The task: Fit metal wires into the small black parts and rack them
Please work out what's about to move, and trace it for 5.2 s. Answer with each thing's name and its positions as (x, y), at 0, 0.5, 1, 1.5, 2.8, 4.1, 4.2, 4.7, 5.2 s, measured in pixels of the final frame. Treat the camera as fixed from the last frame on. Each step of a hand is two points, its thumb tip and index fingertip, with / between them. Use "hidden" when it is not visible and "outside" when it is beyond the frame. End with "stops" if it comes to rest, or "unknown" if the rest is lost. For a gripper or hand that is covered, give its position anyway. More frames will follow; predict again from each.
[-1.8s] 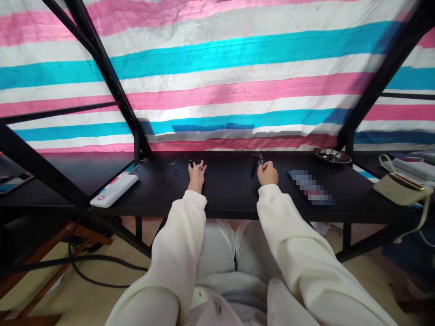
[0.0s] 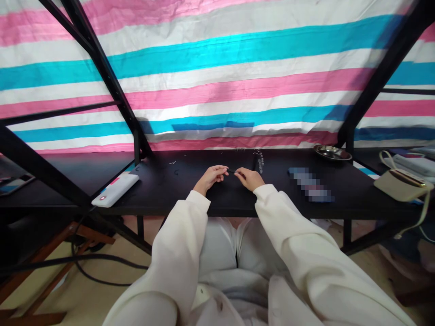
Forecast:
small dark cylindrical part: (231, 171) (231, 171) (231, 170) (237, 176) (255, 170) hidden hidden hidden hidden
left hand: (227, 170)/(228, 169) (226, 169)/(227, 168) (227, 170)/(226, 170) (233, 177)/(235, 175) (230, 173)/(229, 173) (232, 174)/(229, 174) (232, 174)/(229, 174) (232, 176)/(230, 177) (242, 179)/(245, 171)
right hand: (236, 175)/(236, 174) (236, 176)/(236, 173) (238, 174)/(237, 173) (237, 180)/(235, 180) (252, 173)/(254, 174) (278, 170)/(278, 173) (279, 171)/(279, 173) (273, 174)/(271, 172) (269, 177)/(267, 176)

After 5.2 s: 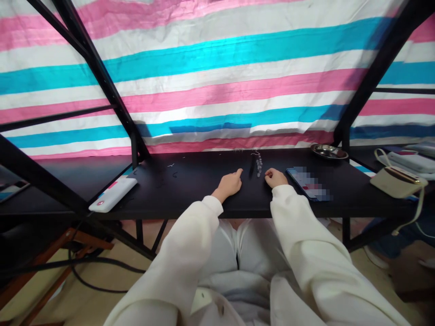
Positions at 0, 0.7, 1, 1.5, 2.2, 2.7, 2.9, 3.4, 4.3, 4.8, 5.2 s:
small black part with metal tip: hidden hidden (246, 171) (247, 170) (250, 174) (250, 174) (248, 172) (242, 169) (185, 166) stops
left hand: (241, 180)/(243, 172) (248, 178)/(250, 167) (246, 173)/(246, 171) (243, 169)/(242, 169) (248, 173)/(248, 175) (252, 177)/(249, 177) (252, 177)/(249, 178) (247, 172)/(244, 175) (189, 172)/(187, 173) unknown
right hand: (267, 178)/(265, 176) (257, 177)/(260, 176) (255, 175)/(258, 177) (253, 176)/(254, 180) (252, 179)/(253, 175) (252, 178)/(252, 176) (251, 179)/(249, 175) (249, 182)/(245, 171) (251, 180)/(247, 175) (262, 174)/(262, 177) (260, 174)/(262, 173)

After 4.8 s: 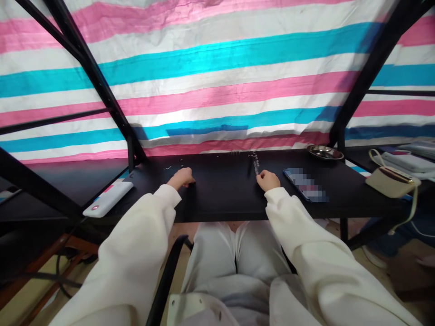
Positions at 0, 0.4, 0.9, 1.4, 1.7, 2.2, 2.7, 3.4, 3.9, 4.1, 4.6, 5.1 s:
small black part with metal tip: hidden hidden hidden (239, 172) (223, 171) (225, 170) (225, 171) (226, 174) (226, 174) (226, 174) (225, 175) (220, 173)
right hand: (259, 176)/(260, 179) (258, 176)/(259, 175) (256, 174)/(259, 174) (256, 174)/(257, 175) (242, 180)/(241, 180) (232, 178)/(233, 177) (232, 178)/(232, 177) (231, 178)/(231, 177) (230, 178)/(231, 177) (230, 178)/(231, 177) (230, 179)/(230, 178) (228, 181)/(228, 179)

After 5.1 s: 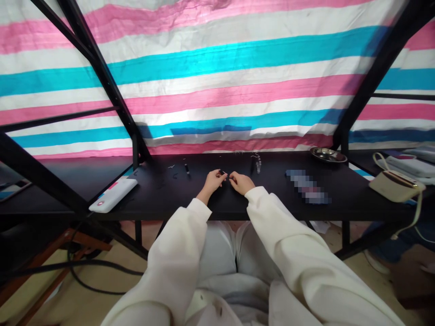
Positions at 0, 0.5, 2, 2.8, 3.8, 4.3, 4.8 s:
small black part with metal tip: (222, 172) hidden (190, 169) stops
right hand: (230, 180)/(230, 179) (232, 180)/(230, 179) (232, 181)/(230, 180) (256, 168)/(265, 163) (255, 173)/(260, 171) (247, 175)/(248, 175) (239, 179)/(240, 178)

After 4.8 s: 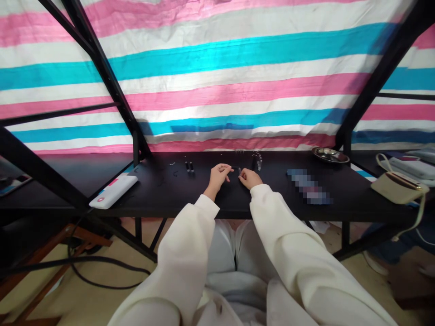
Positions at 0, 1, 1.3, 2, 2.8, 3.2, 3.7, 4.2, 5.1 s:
small black part with metal tip: (232, 169) (236, 172) (236, 172) (231, 169) (196, 167) (197, 167) (207, 169) (203, 168) (197, 168)
left hand: (231, 167)/(229, 168) (234, 176)/(238, 165) (235, 175)/(234, 162) (236, 171)/(233, 173) (198, 171)/(196, 171) (199, 170)/(196, 172) (208, 173)/(206, 173) (207, 168)/(208, 166) (200, 170)/(198, 172)
right hand: (240, 177)/(241, 177) (240, 175)/(241, 176) (239, 172)/(242, 174) (236, 177)/(233, 172) (237, 178)/(233, 174) (237, 177)/(234, 174) (259, 163)/(263, 161) stops

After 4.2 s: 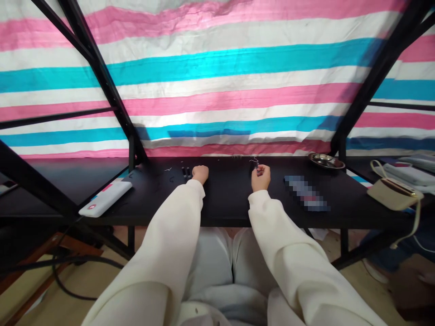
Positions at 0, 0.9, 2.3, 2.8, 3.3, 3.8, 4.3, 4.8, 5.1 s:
left hand: (204, 173)/(206, 171) (197, 176)/(195, 177) (210, 176)/(207, 184) (222, 180)/(218, 187) (232, 179)/(234, 173) (227, 171)/(227, 173) (233, 175)/(231, 177) (235, 178)/(234, 178) (239, 184)/(236, 184)
right hand: (256, 170)/(259, 166) (257, 170)/(258, 167) (258, 167)/(259, 166) (251, 171)/(250, 169) (233, 175)/(235, 176) (239, 172)/(237, 171) (240, 172)/(238, 170) (241, 172)/(236, 167) (242, 172)/(236, 165)

